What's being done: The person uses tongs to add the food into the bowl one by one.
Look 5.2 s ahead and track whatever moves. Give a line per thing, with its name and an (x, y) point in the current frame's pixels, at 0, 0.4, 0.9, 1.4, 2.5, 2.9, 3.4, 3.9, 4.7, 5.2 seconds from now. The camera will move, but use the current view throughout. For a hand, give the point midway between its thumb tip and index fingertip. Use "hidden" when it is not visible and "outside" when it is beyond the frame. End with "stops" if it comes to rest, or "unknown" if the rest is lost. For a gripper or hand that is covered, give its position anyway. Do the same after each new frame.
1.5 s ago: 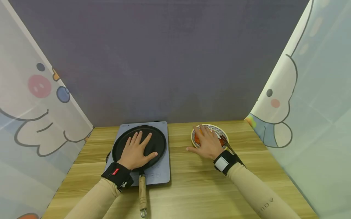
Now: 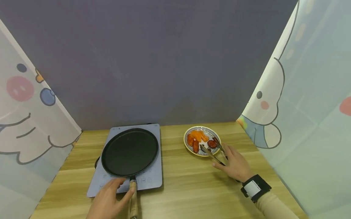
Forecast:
metal tongs with black grips: (217, 154) (219, 155) (219, 155) (220, 155) (220, 154) (221, 153) (221, 151) (222, 146) (222, 144) (219, 142)
left hand: (126, 188) (129, 201) (132, 204) stops
right hand: (220, 156) (228, 161) (230, 166) (230, 167) (229, 166) (230, 164) (230, 161) (231, 155) (228, 151) (226, 149)

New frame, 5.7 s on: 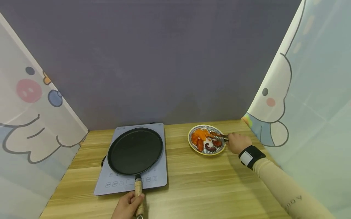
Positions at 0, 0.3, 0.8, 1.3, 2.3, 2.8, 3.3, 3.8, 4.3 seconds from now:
metal tongs with black grips: (223, 137) (223, 136) (223, 137) (223, 137) (222, 136) (221, 135) (220, 135) (214, 130) (193, 128)
orange salmon slice: (208, 134) (208, 134) (208, 134) (208, 134) (207, 133) (206, 132) (207, 131) (200, 127) (178, 125)
right hand: (232, 145) (232, 143) (233, 144) (232, 145) (231, 142) (231, 141) (231, 141) (223, 136) (203, 135)

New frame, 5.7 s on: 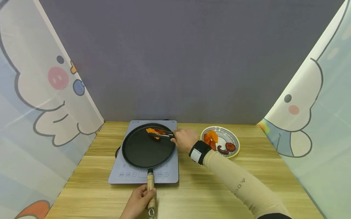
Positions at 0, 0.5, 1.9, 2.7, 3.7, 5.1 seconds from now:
metal tongs with black grips: (166, 134) (162, 134) (161, 138) (157, 139) (167, 137) (196, 138)
orange salmon slice: (152, 132) (148, 130) (147, 133) (144, 134) stops
right hand: (173, 140) (166, 140) (166, 145) (162, 145) (173, 141) (202, 147)

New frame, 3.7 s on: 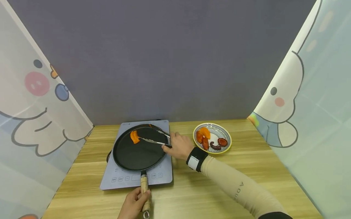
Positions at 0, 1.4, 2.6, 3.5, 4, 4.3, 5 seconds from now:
metal tongs with black grips: (160, 138) (188, 137) (208, 135) (213, 135) stops
right hand: (166, 142) (195, 146) (216, 143) (222, 144) stops

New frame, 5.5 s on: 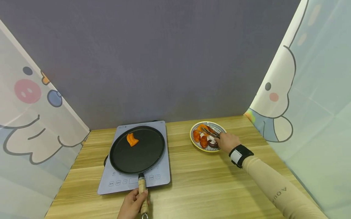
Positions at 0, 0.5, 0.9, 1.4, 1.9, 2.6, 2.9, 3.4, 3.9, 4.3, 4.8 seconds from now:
metal tongs with black grips: (213, 134) (214, 133) (214, 132) (214, 132) (214, 130) (207, 130) (204, 131) (198, 132) (194, 131) (191, 131) (187, 132)
orange salmon slice: (202, 128) (203, 127) (202, 126) (203, 125) (202, 124) (196, 124) (192, 125) (186, 126) (182, 126) (179, 126) (175, 126)
right hand: (220, 142) (221, 141) (221, 142) (221, 141) (221, 139) (215, 140) (212, 140) (206, 141) (203, 141) (199, 140) (195, 140)

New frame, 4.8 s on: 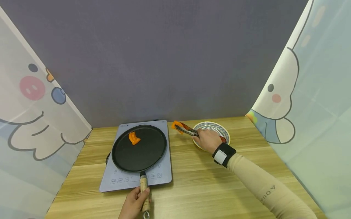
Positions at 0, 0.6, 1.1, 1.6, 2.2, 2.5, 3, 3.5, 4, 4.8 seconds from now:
metal tongs with black grips: (189, 131) (182, 130) (177, 130) (173, 133) (168, 134) (167, 134) (163, 135) (160, 135) (159, 137) (157, 139)
orange salmon slice: (177, 125) (170, 125) (165, 126) (160, 128) (156, 130) (155, 130) (152, 130) (149, 130) stops
right hand: (196, 139) (190, 139) (185, 139) (181, 141) (176, 142) (174, 142) (170, 141) (166, 142) (163, 144) (163, 145)

